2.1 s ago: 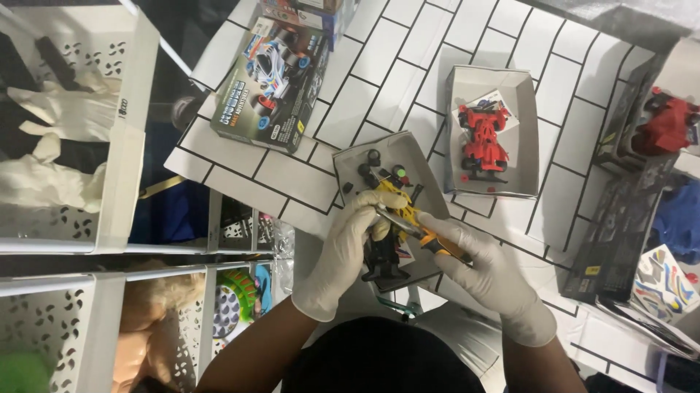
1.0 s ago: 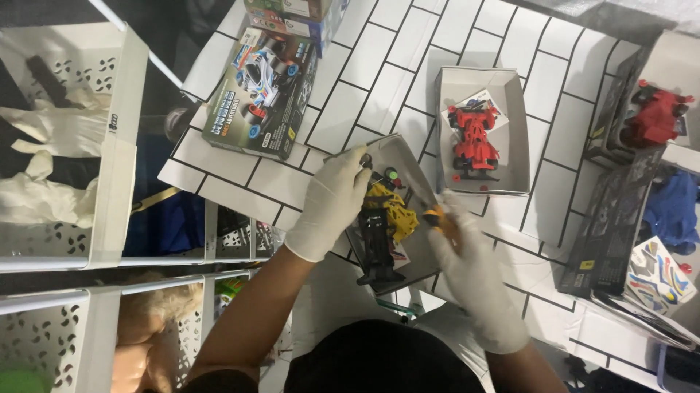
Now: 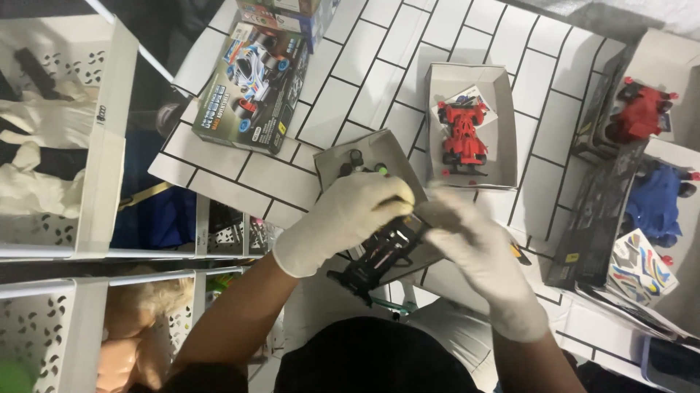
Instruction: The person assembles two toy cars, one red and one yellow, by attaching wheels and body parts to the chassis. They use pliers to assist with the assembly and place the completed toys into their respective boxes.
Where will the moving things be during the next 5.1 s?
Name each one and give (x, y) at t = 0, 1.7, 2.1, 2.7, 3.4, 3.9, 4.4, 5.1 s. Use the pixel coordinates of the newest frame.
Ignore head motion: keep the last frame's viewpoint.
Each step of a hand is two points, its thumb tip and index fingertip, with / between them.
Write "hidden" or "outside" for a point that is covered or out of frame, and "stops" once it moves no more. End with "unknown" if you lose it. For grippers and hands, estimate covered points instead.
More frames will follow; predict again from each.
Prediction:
black toy car chassis: (382, 253) (373, 195) (351, 182) (355, 194) (361, 196) (362, 197) (358, 203) (365, 197)
left hand: (407, 206)/(406, 203) (358, 227)/(369, 185) (334, 168)/(379, 170) (342, 189)/(356, 181) (353, 218)/(351, 183) (349, 223)/(353, 188) (367, 210)/(372, 175) (376, 193)/(351, 158)
right hand: (426, 227)/(429, 197) (387, 230)/(379, 215) (384, 219)/(380, 219) (375, 223)/(353, 209) (364, 229)/(352, 214) (361, 226)/(358, 224) (361, 229)/(364, 226) (403, 208)/(396, 185)

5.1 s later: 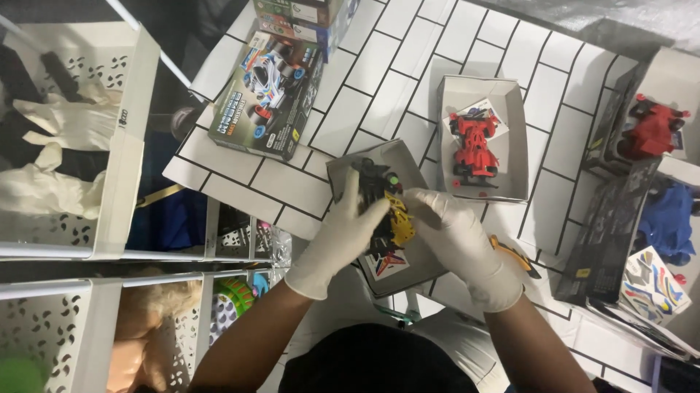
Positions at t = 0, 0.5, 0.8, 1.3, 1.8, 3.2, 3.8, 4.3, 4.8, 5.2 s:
left hand: (388, 204)/(363, 169) (434, 238)/(428, 239) (435, 252)/(431, 257) (424, 239)/(420, 240) (426, 235)/(422, 239) (423, 242)/(425, 243) (433, 240)/(437, 243) (439, 263)/(444, 282) (434, 293)/(442, 278) (368, 234)/(342, 218)
right hand: (411, 219)/(405, 196) (421, 248)/(422, 197) (419, 260)/(431, 188) (442, 248)/(411, 208) (448, 245)/(430, 172) (405, 234)/(410, 182) (409, 240)/(407, 186) (407, 211)/(412, 176) (433, 222)/(439, 194) (429, 224)/(446, 214)

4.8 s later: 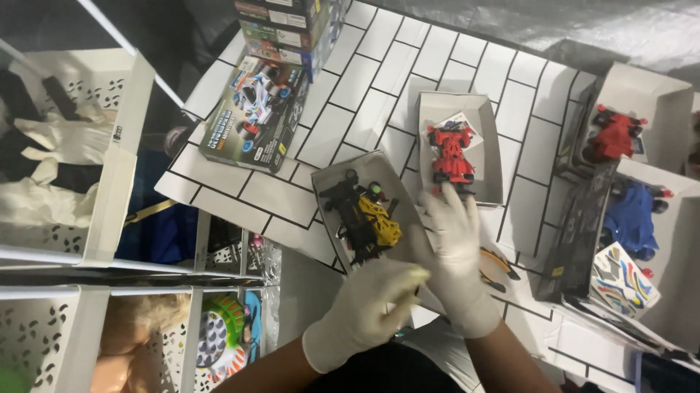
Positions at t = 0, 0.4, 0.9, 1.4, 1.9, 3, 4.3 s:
cardboard tray with yellow car parts: (372, 218) (372, 224) (406, 214) (410, 209) (396, 199) (329, 193) hidden
dark red box lid with race car picture: hidden hidden hidden hidden hidden (416, 136) (378, 195)
left hand: (410, 285)/(417, 269) (351, 236)/(327, 222) (365, 207)/(360, 205) (366, 198)/(365, 196) (356, 194)/(354, 189) (358, 223)/(345, 163) (337, 245)/(323, 247)
right hand: (414, 225)/(417, 197) (412, 229)/(428, 219) (446, 239)/(452, 238) (454, 234)/(461, 234) (449, 224)/(452, 222) (467, 224)/(479, 181) (418, 242)/(415, 234)

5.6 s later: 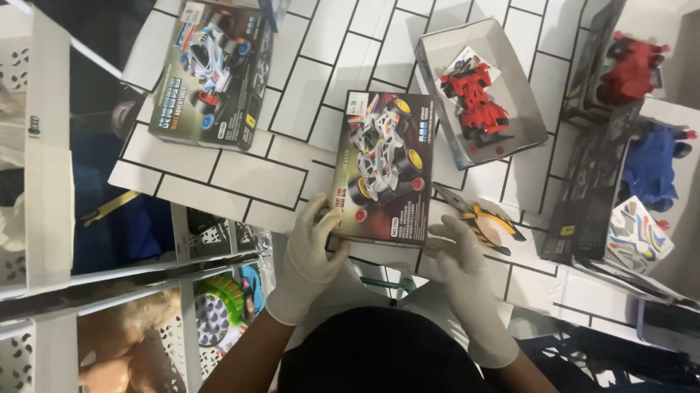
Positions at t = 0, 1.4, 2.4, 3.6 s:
dark red box lid with race car picture: (383, 168) (379, 152) (380, 154) (197, 65)
left hand: (344, 237)/(338, 214) (372, 218)/(383, 196) (386, 236)/(385, 188) (160, 103)/(140, 84)
right hand: (436, 249)/(438, 220) (416, 223)/(420, 216) (414, 232)/(441, 186) (237, 158)/(218, 108)

